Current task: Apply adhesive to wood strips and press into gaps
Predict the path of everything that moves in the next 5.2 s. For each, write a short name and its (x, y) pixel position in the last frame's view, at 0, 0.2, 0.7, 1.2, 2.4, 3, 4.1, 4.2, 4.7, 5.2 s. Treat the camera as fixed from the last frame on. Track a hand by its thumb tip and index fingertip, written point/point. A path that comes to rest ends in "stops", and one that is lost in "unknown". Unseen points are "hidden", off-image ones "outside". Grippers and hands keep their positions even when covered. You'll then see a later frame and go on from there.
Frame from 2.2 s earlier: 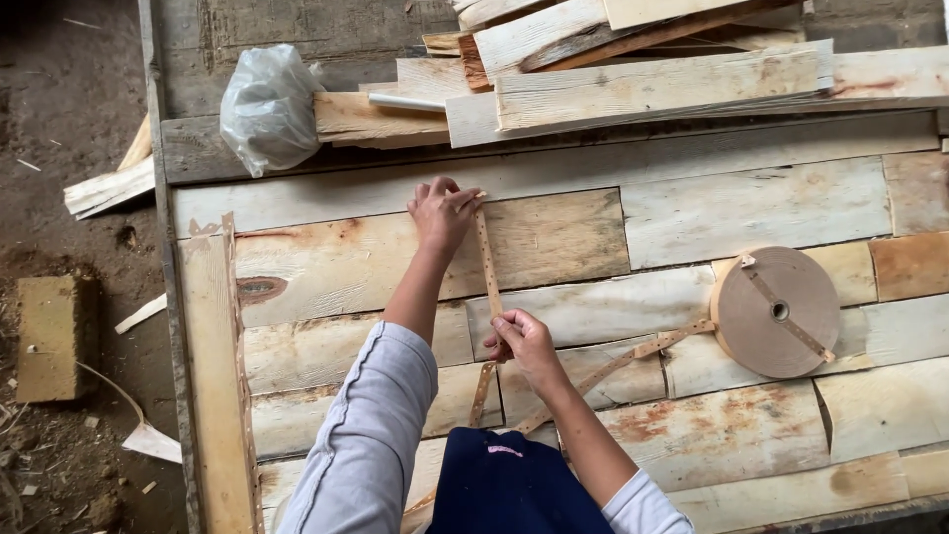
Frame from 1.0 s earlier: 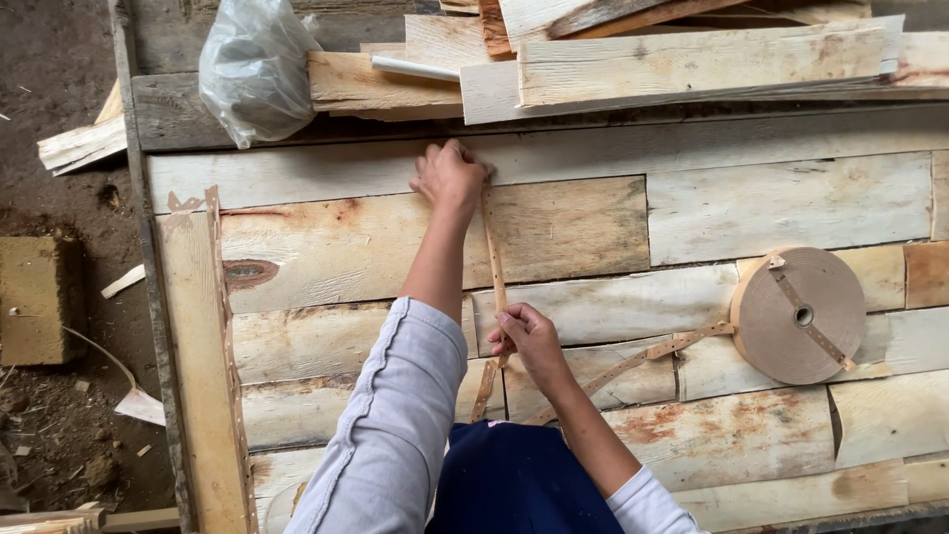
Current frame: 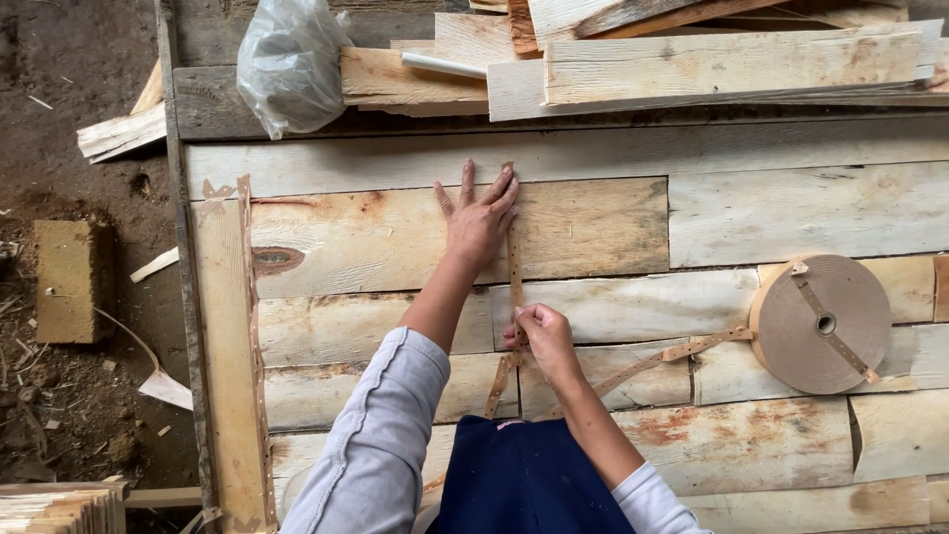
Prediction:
long brown perforated paper tape strip: (517, 294) (516, 295) (514, 298) (514, 302) (504, 340) (520, 347) (517, 350) (515, 352) (507, 385) (498, 422)
left hand: (515, 211)/(517, 182) (517, 221)/(518, 184) (515, 247)/(518, 220) (524, 271)/(522, 232) (519, 305)/(521, 234) (509, 222)/(512, 190) (508, 249)/(517, 222) (525, 273)/(521, 249) (533, 353)/(528, 307) (520, 384)/(515, 337)
right hand: (517, 310)/(512, 319) (516, 309)/(512, 319) (511, 311)/(508, 323) (508, 309)/(506, 324) (496, 310)/(490, 323) (529, 295)/(526, 309) (537, 293)/(531, 306) (545, 293)/(535, 306) (550, 339)/(534, 344) (513, 389)/(503, 380)

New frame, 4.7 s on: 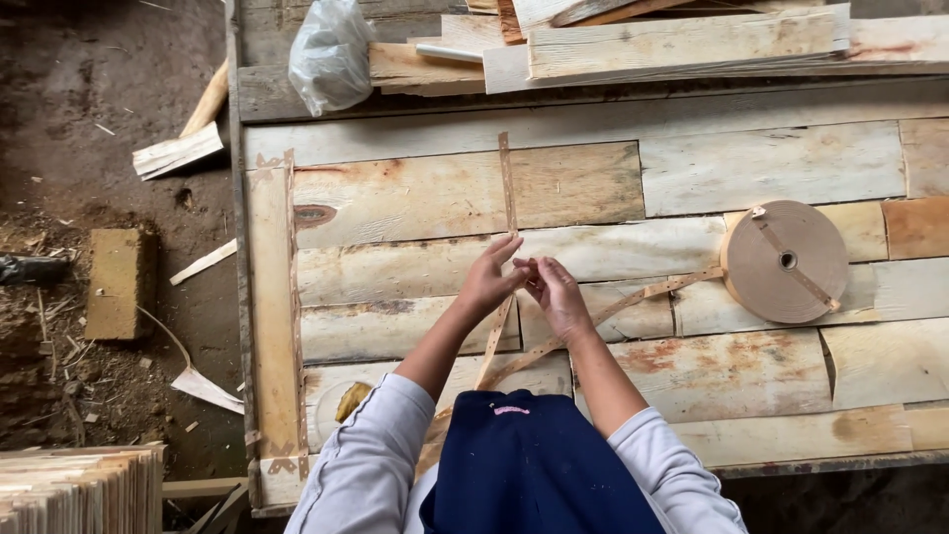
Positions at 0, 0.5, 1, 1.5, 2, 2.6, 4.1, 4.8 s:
long brown perforated paper tape strip: (509, 301) (502, 337) (501, 341) (504, 336) (493, 313) (423, 386) (283, 425) (426, 369)
left hand: (530, 276)/(524, 239) (521, 308)/(514, 267) (519, 300)/(515, 261) (512, 307)/(515, 279) (471, 269)/(471, 261) (352, 366)/(346, 365) (179, 447)/(180, 443) (399, 299)/(397, 290)
right hand: (542, 253)/(529, 260) (512, 296)/(504, 296) (524, 300)/(535, 285) (525, 325)/(520, 308) (497, 331)/(493, 336) (455, 404)/(450, 395) (328, 451)/(345, 394) (438, 406)/(435, 410)

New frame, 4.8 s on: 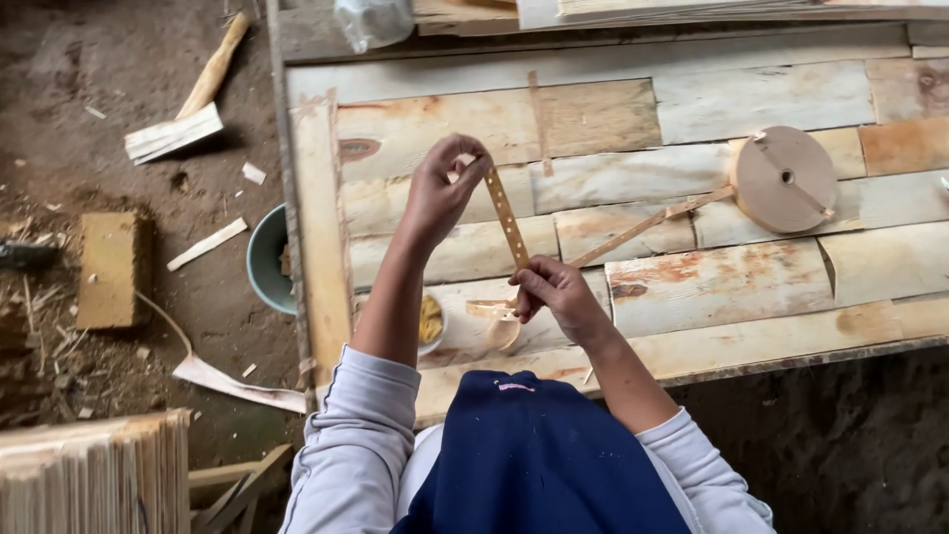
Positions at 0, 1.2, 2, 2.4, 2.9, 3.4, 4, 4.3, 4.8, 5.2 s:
long brown perforated paper tape strip: (512, 233) (536, 205) (534, 205) (534, 204) (537, 207) (536, 219) (534, 222) (535, 223) (532, 224) (525, 231)
left hand: (491, 159)/(487, 153) (525, 147)/(522, 144) (527, 147)/(501, 108) (515, 148)/(526, 140) (531, 178)/(530, 156) (531, 181)/(529, 158) (542, 209)/(528, 161) (540, 203)/(536, 175) (540, 225)/(535, 176) (539, 228)/(531, 171)
right hand: (520, 273)/(515, 280) (537, 219)/(530, 231) (535, 220)/(529, 231) (535, 217)/(528, 229) (537, 215)/(530, 228) (534, 231)/(528, 245) (534, 229)/(527, 243) (534, 229)/(526, 243) (531, 230)/(525, 243) (540, 202)/(533, 215)

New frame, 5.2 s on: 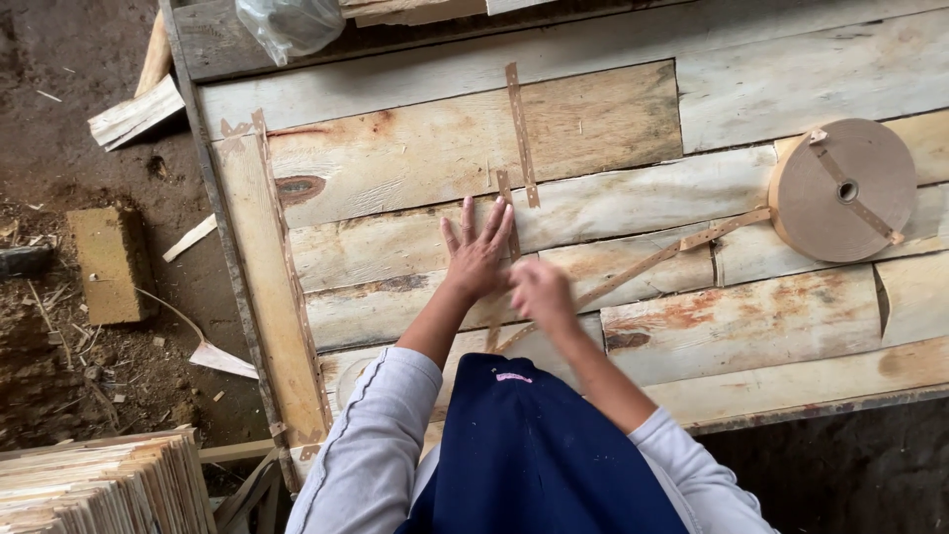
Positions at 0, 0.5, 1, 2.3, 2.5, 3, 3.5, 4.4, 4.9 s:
long brown perforated paper tape strip: (501, 304) (523, 294) (597, 203) (480, 404) (455, 432) (384, 454) (420, 415) (373, 402) (319, 431)
left hand: (524, 280)/(514, 211) (529, 282)/(499, 207) (529, 282)/(504, 208) (481, 403)/(475, 341) (461, 441)/(465, 413) (333, 429)/(335, 400) (363, 394)/(361, 382) (340, 394)/(344, 389) (261, 436)/(262, 411)
right hand: (519, 267)/(511, 281) (505, 228)/(545, 190) (495, 173)/(542, 134) (486, 405)/(472, 369) (452, 444)/(431, 429) (389, 464)/(386, 451) (435, 402)/(446, 386) (381, 405)/(354, 351) (331, 428)/(332, 389)

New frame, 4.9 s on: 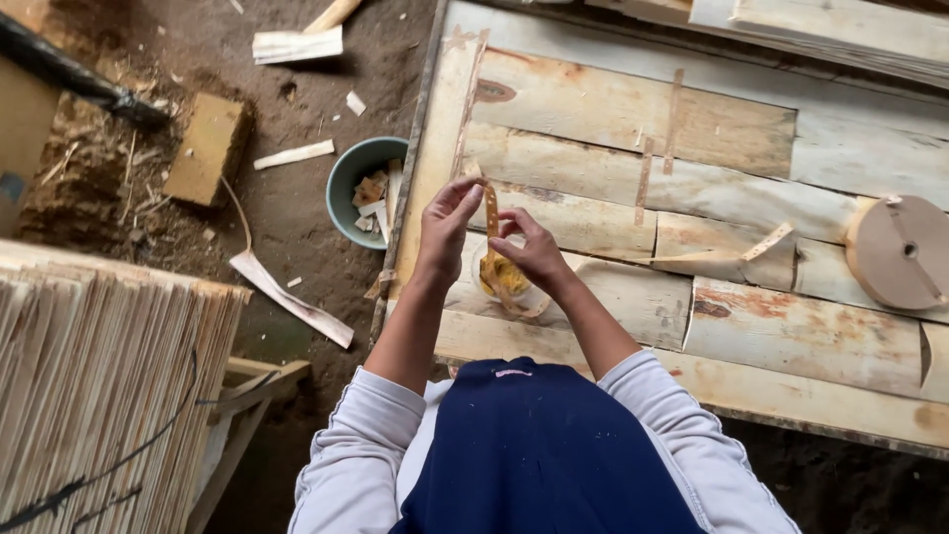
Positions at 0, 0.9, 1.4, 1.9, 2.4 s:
long brown perforated paper tape strip: (492, 230) (726, 232) (875, 272) (673, 264) (656, 253)
left hand: (480, 188)/(481, 175) (660, 231)/(705, 184) (830, 221)/(833, 215) (664, 209)/(656, 201) (654, 204)/(652, 198)
right hand: (486, 245)/(495, 218) (768, 287)/(766, 295) (933, 331)/(930, 334) (692, 304)/(686, 309) (658, 290)/(656, 296)

